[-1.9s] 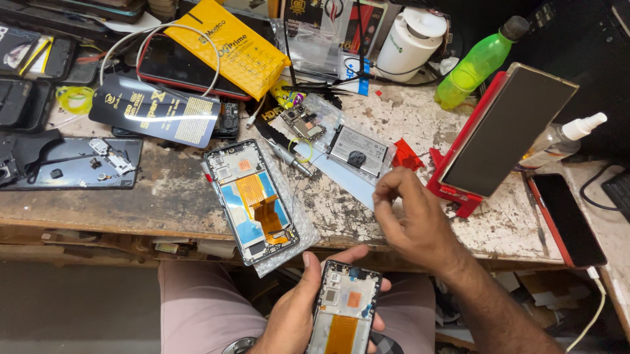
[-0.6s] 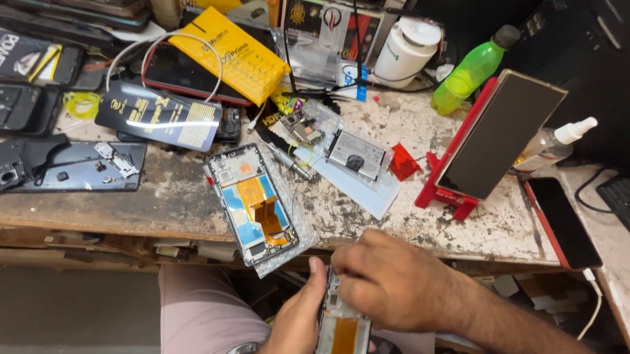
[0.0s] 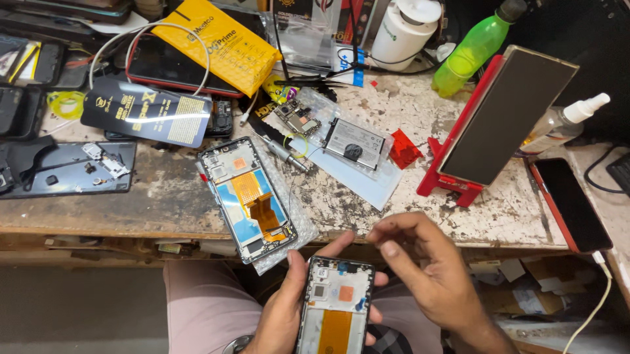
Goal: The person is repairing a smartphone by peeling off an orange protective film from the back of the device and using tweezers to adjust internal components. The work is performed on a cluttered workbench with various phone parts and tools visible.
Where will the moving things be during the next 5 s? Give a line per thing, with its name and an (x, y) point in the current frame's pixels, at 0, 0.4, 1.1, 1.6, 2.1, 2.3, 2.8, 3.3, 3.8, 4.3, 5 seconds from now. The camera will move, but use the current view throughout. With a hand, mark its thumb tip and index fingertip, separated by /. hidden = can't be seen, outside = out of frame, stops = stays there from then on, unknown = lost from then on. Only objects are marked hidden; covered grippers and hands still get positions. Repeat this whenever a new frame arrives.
phone frame with flat orange strip: (335, 317) (328, 318) (323, 314) (326, 314) (325, 315) (322, 314) (328, 309) (322, 308) (314, 296) (325, 292) (308, 300)
left hand: (289, 251)/(349, 235) (278, 255)/(347, 244) (272, 252)/(360, 277) (274, 261)/(343, 251) (278, 269)/(337, 258) (276, 261)/(344, 262) (284, 273)/(331, 241) (264, 260)/(327, 239) (254, 240)/(328, 223) (261, 242)/(338, 236) (247, 248)/(329, 237)
right hand: (390, 248)/(383, 230) (368, 271)/(362, 254) (365, 270)/(360, 254) (355, 277)/(352, 232) (346, 281)/(342, 233) (343, 282)/(342, 232) (345, 285)/(341, 228) (346, 283)/(339, 223) (387, 268)/(379, 253) (369, 293)/(369, 280) (375, 290)/(376, 274)

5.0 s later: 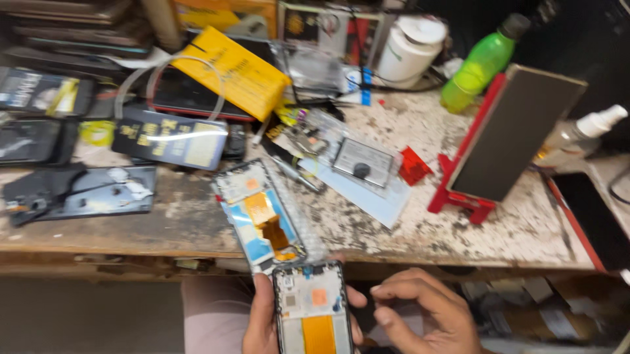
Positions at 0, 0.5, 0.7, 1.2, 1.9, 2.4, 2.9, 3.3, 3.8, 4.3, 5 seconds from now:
phone frame with flat orange strip: (315, 323) (207, 279) (178, 275) (185, 279) outside (295, 350) (318, 348) (324, 346) (322, 348) stops
black curved tweezers: (316, 113) (316, 113) (316, 113) (308, 105) (317, 100) (382, 248) (365, 267) (356, 271) (351, 268) (348, 267) (343, 268)
left hand: (254, 271)/(335, 258) (130, 252)/(222, 211) (90, 250)/(187, 211) (111, 275)/(201, 232) (131, 308)/(218, 252) (251, 286)/(326, 270) (279, 285)/(338, 277) (289, 287)/(344, 289) (296, 288)/(353, 322) (298, 292)/(353, 324) (293, 296)/(347, 315)
right hand: (383, 311)/(383, 294) (377, 253)/(379, 239) (353, 181)/(353, 176) (320, 120)/(320, 109) (328, 110)/(332, 101) (398, 247)/(394, 224) (371, 272)/(365, 262) (362, 275)/(360, 262) (355, 275)/(355, 263) (354, 271)/(353, 266) (348, 276)/(348, 271)

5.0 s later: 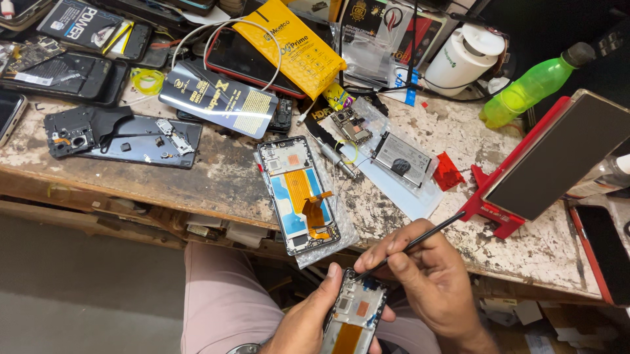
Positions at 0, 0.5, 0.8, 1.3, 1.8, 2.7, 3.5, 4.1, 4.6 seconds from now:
phone frame with flat orange strip: (349, 325) (351, 320) (351, 323) (344, 319) (346, 328) (355, 313) (359, 318) stops
black curved tweezers: (411, 244) (455, 236) (371, 322) (386, 321) (437, 305) (513, 279) (467, 282) (467, 306) (457, 300)
left hand: (326, 269)/(374, 296) (326, 263)/(377, 273) (333, 262)/(375, 285) (332, 267)/(363, 279) (334, 267)/(374, 286) (319, 250)/(381, 251) (323, 263)/(382, 262) stops
right hand: (398, 256)/(396, 252) (429, 258)/(417, 246) (374, 294)/(363, 278) (369, 314)/(366, 314) (370, 313)/(367, 310) (514, 268)/(455, 265) (430, 289)/(431, 271) (407, 289)/(415, 284) (405, 285)/(413, 283)

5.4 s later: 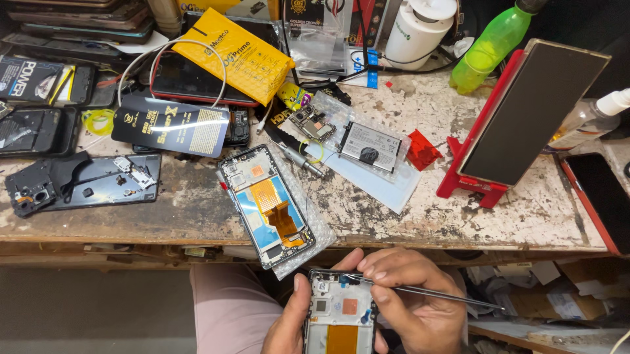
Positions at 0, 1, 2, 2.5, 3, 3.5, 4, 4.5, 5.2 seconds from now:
phone frame with flat orange strip: (341, 325) (344, 330) (346, 332) (322, 302) (308, 288) (305, 300) (305, 307) (307, 310) (309, 316)
black curved tweezers: (425, 292) (409, 297) (412, 286) (433, 282) (412, 318) (419, 319) (425, 329) (401, 337) (397, 334)
left hand: (295, 279)/(354, 262) (300, 278)/(353, 257) (303, 279)/(356, 258) (258, 256)/(307, 217) (224, 257)/(280, 208) (306, 297)/(300, 249) (314, 301)/(304, 266) (324, 305)/(319, 272) (328, 312)/(323, 278)
right hand: (375, 286)/(381, 280) (366, 291)/(372, 286) (368, 286)/(373, 282) (422, 282)/(429, 272) (385, 331)/(382, 299) (383, 326)/(391, 299) (416, 327)/(408, 303) (372, 322)/(380, 314) (366, 318)/(374, 310)

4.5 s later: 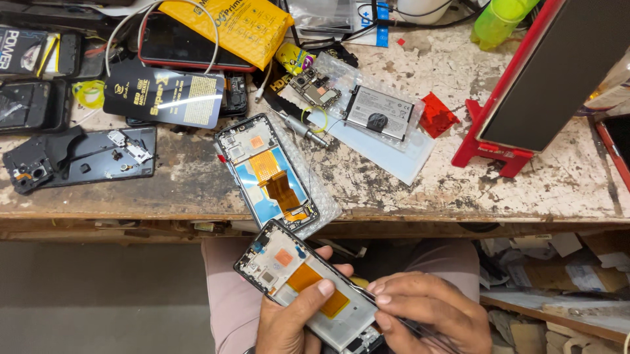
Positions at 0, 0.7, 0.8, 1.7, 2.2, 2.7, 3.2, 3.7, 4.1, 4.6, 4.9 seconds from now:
phone frame with flat orange strip: (310, 290) (313, 296) (314, 295) (319, 300) (319, 298) stops
black curved tweezers: (408, 322) (403, 319) (405, 317) (398, 314) (399, 312) (397, 307) (392, 308) (381, 304) (378, 303) (376, 304) (373, 304)
left hand: (327, 285)/(322, 250) (332, 292)/(327, 256) (331, 293)/(327, 258) (337, 306)/(340, 275) (337, 304)/(339, 272) (338, 306)/(343, 270) (339, 306)/(342, 273) (341, 305)/(340, 273) (343, 311)/(342, 274) (344, 303)/(338, 268) (341, 304)/(336, 266)
right hand: (376, 306)/(385, 298) (370, 301)/(378, 294) (372, 302)/(379, 294) (368, 300)/(372, 292) (370, 297)/(372, 288) (367, 293)/(372, 285) (362, 300)/(366, 289) (358, 299)/(364, 292) (363, 299)/(369, 290) (364, 304)/(367, 298) (360, 300)/(363, 294)

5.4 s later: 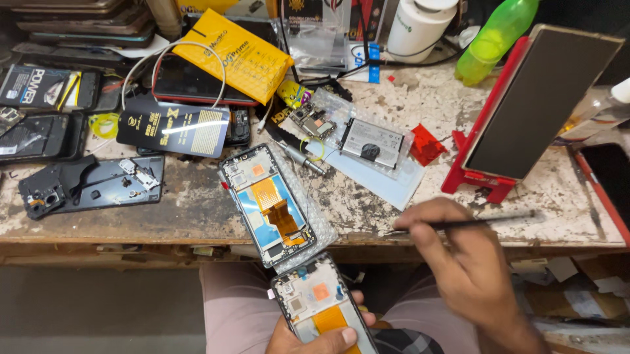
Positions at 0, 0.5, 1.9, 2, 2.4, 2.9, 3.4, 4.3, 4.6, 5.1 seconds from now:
phone frame with flat orange strip: (327, 317) (325, 313) (332, 316) (330, 315) (330, 311) (335, 315) (335, 316) stops
black curved tweezers: (463, 223) (376, 187) stops
left hand: (345, 329)/(332, 276) (346, 332)/(341, 272) (347, 328)/(346, 290) (345, 326)/(343, 287) (341, 324)/(339, 282) (338, 327)/(329, 283) (339, 333)/(333, 284) stops
right hand: (408, 229)/(401, 218) (370, 209)/(370, 160) (352, 263)/(343, 261) (354, 264)/(342, 259) (351, 268)/(351, 251) (354, 268)/(352, 261) (359, 273)/(357, 264) (360, 276)/(358, 265) (357, 275)/(357, 265) (357, 271)/(357, 262)

